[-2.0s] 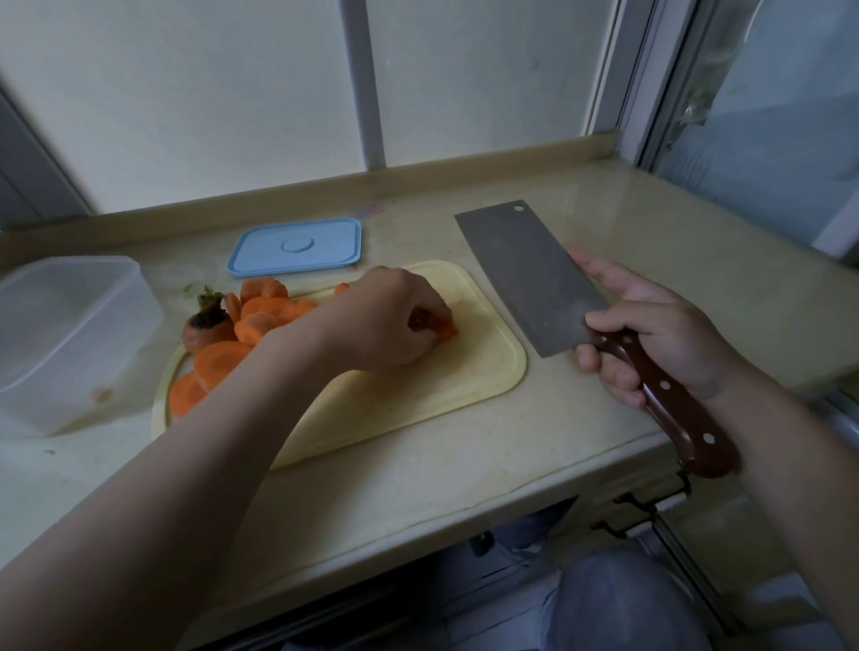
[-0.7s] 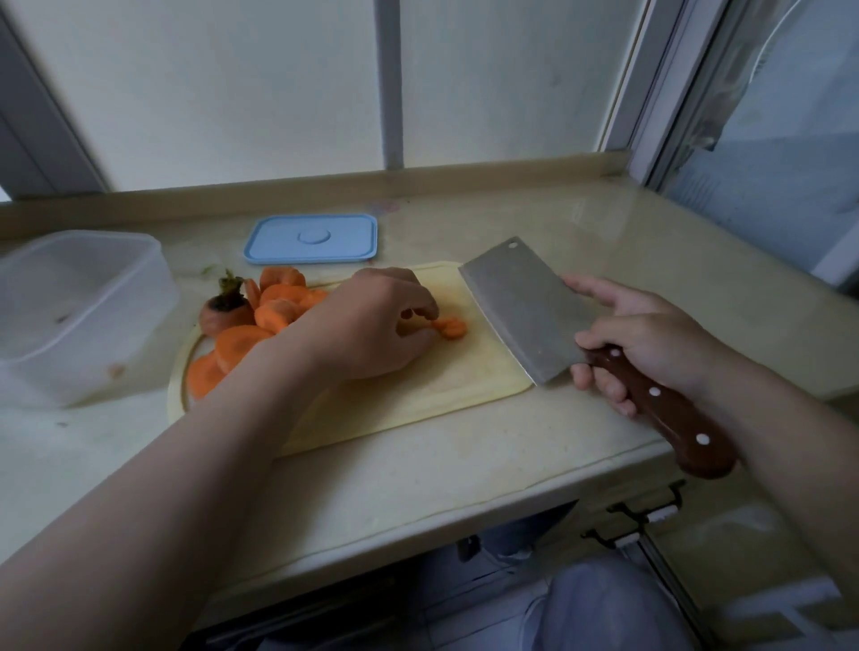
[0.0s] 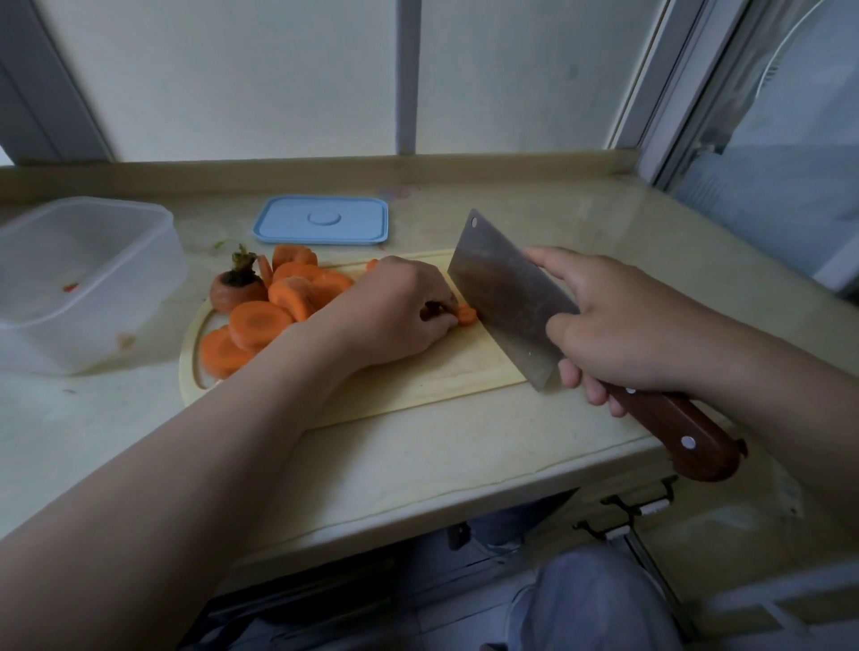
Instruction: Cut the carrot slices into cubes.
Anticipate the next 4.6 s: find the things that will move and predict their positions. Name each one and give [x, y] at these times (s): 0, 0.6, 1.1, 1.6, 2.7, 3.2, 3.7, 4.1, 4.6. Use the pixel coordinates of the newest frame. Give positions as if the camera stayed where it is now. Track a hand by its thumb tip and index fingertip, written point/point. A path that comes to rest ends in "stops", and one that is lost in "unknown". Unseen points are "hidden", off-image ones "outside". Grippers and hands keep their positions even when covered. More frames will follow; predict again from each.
cleaver with brown wooden handle: [537, 326] [549, 329] [518, 330] [534, 316] [563, 304] [557, 320] [558, 353] [538, 360] [542, 344]
small bunch of cut carrot pieces: [462, 315] [466, 311] [463, 314] [463, 311] [465, 312] [462, 310] [460, 308] [461, 311] [464, 295]
left hand: [456, 315]/[461, 306] [454, 320]/[461, 318] [443, 319]/[460, 318] [430, 314]/[451, 312] [428, 315]/[441, 311] [442, 320]/[473, 300] [447, 304]/[460, 277] [449, 304]/[460, 279] [406, 260]/[433, 228]
right hand: [556, 317]/[510, 228] [576, 322]/[519, 223] [536, 335]/[483, 248] [559, 311]/[515, 215] [595, 301]/[549, 212] [584, 320]/[545, 242] [581, 363]/[556, 286] [557, 369]/[540, 296] [568, 356]/[548, 290]

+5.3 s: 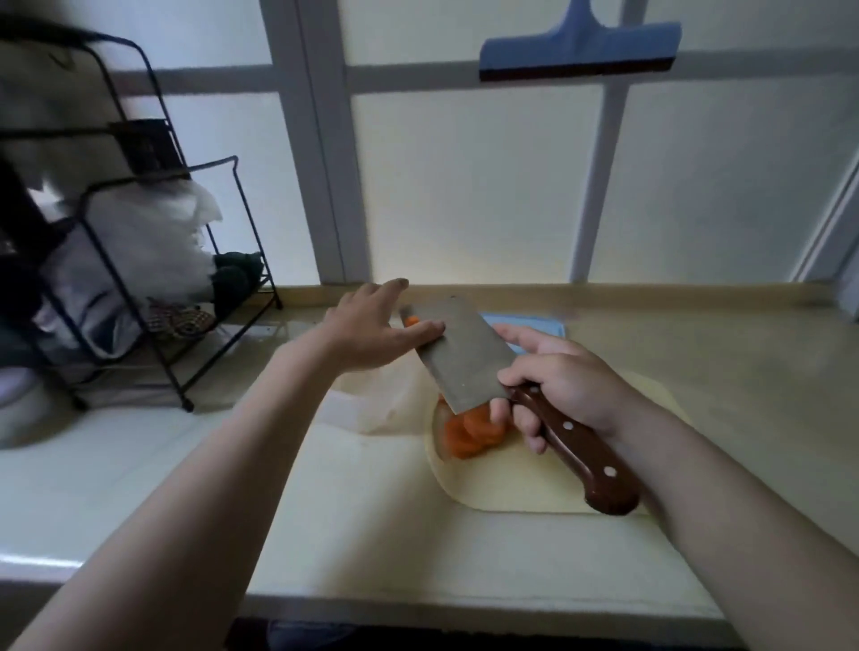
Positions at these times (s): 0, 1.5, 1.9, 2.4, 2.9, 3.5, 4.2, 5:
cleaver with brown wooden handle: [481, 369] [748, 474] [712, 469] [660, 419] [423, 363] [668, 382] [695, 399] [705, 395]
small bunch of cut carrot pieces: [412, 321] [356, 369] stops
stack of small carrot slices: hidden hidden [578, 399] [578, 399] [578, 399] [578, 399] [581, 396] [637, 410]
left hand: [446, 323]/[406, 280] [613, 410]/[620, 415] [629, 419]/[637, 408] [597, 369]/[605, 374] [329, 341]/[336, 355] [538, 391]/[543, 369] [573, 391]/[581, 371] [631, 422]/[634, 396]
right hand: [499, 374]/[484, 324] [771, 494]/[746, 432] [745, 489]/[704, 412] [686, 435]/[664, 368] [446, 376]/[422, 333] [687, 400]/[676, 348] [715, 427]/[722, 364] [727, 423]/[735, 368]

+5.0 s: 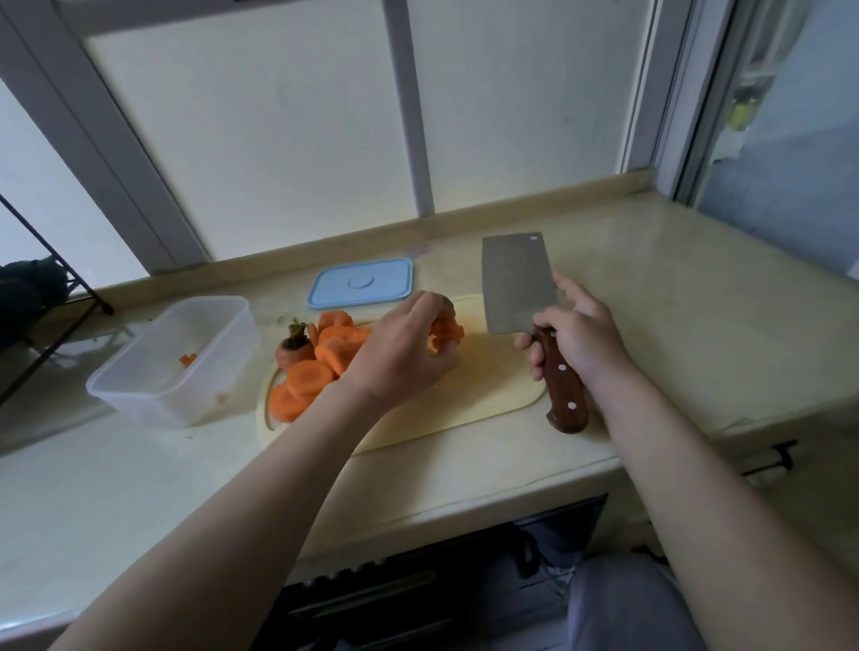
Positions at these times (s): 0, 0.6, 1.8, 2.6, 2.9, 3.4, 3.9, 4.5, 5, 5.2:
cleaver with brown wooden handle: [521, 301] [533, 297] [532, 298] [532, 296] [531, 296] [531, 296] [536, 317] [507, 348] stops
stack of small carrot slices: [446, 332] [451, 344] [451, 346] [455, 329] [458, 330] [461, 335] [463, 338] stops
left hand: [450, 344]/[448, 318] [459, 357]/[471, 332] [457, 357]/[472, 348] [455, 341]/[472, 300] [471, 340]/[467, 308] [458, 340]/[462, 305] [462, 343]/[459, 309] [466, 344]/[465, 315] [456, 341]/[463, 329] [462, 344]/[470, 331]
right hand: [537, 322]/[545, 268] [547, 321]/[543, 272] [546, 321]/[549, 267] [546, 318]/[544, 268] [543, 316]/[535, 270] [543, 315]/[535, 272] [560, 328]/[532, 269] [524, 352]/[488, 281] [528, 353]/[491, 283] [534, 349]/[495, 280]

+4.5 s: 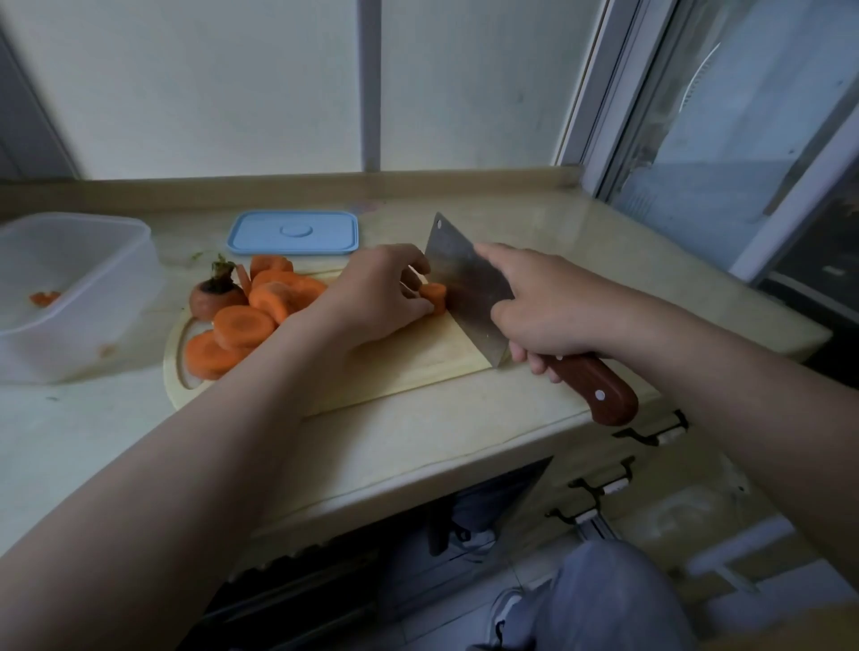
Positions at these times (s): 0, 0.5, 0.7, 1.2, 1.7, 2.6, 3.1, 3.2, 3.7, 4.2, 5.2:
cleaver with brown wooden handle: [483, 303] [486, 306] [487, 304] [491, 290] [498, 285] [463, 300] [485, 295] [497, 290] [495, 287] [492, 287] [458, 300]
left hand: [431, 301]/[430, 272] [421, 297]/[428, 285] [427, 301]/[435, 288] [431, 302]/[439, 290] [435, 296]/[442, 289] [430, 293]/[437, 284] [430, 295]/[434, 288] [427, 294]/[435, 288] [428, 293]/[435, 287] [425, 293]/[433, 290] [419, 288]/[428, 281]
right hand: [503, 307]/[466, 232] [507, 309]/[469, 235] [512, 305]/[473, 232] [516, 292]/[478, 214] [530, 275]/[478, 196] [493, 298]/[445, 254] [515, 295]/[471, 215] [528, 286]/[481, 205] [525, 279]/[468, 201] [520, 276]/[462, 201] [481, 305]/[433, 242]

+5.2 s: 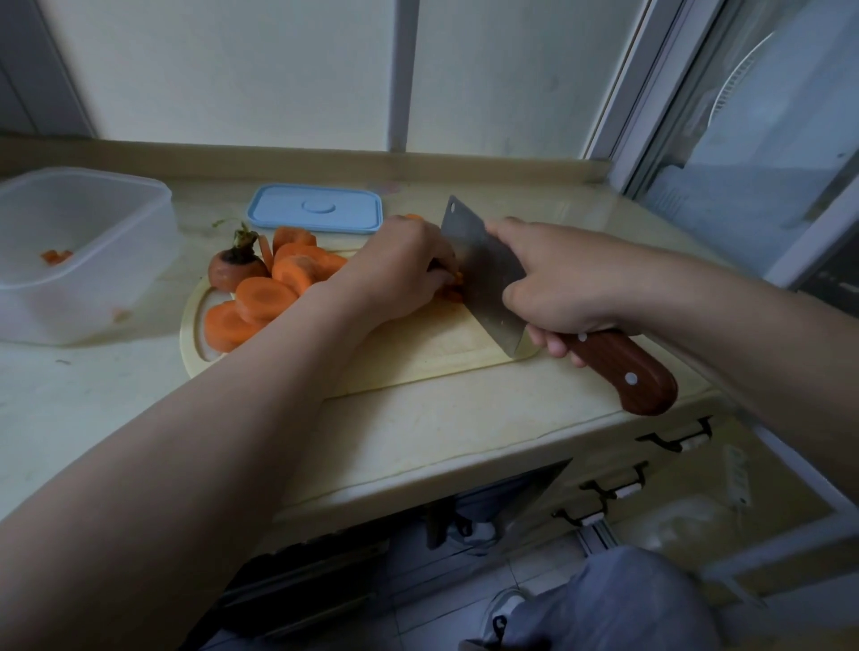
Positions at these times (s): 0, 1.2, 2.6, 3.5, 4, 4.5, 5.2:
cleaver with brown wooden handle: [493, 286] [549, 276] [561, 265] stops
stack of small carrot slices: [452, 285] [459, 282] [459, 276] [485, 269] [469, 282] stops
left hand: [448, 272]/[458, 266] [438, 275]/[446, 270] [472, 289]/[474, 260] [489, 271]/[494, 273] [449, 282]/[499, 271] [468, 293]/[489, 281] [472, 304]/[477, 263]
right hand: [519, 292]/[469, 223] [576, 280]/[550, 220] [584, 283]/[580, 230] stops

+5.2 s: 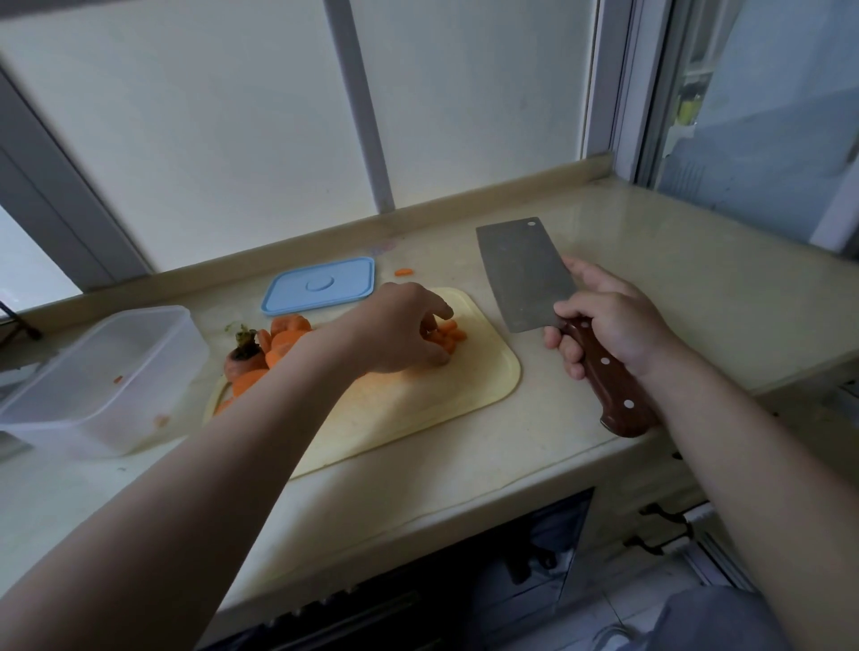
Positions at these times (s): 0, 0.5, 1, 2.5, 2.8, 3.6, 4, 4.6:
cleaver with brown wooden handle: [537, 293] [516, 316] [505, 323] [469, 304] [468, 301] [505, 299] [499, 313] [485, 324]
left hand: [446, 352]/[452, 309] [421, 359]/[430, 333] [446, 354]/[426, 340] [448, 356]/[447, 321] [447, 354]/[448, 321] [426, 328]/[445, 317] [432, 325]/[441, 307] [447, 358]/[449, 320]
right hand: [559, 309]/[553, 254] [539, 327]/[519, 270] [533, 321]/[492, 264] [499, 307]/[455, 238] [497, 303]/[454, 235] [539, 301]/[498, 241] [532, 308]/[482, 252] [516, 317]/[461, 256]

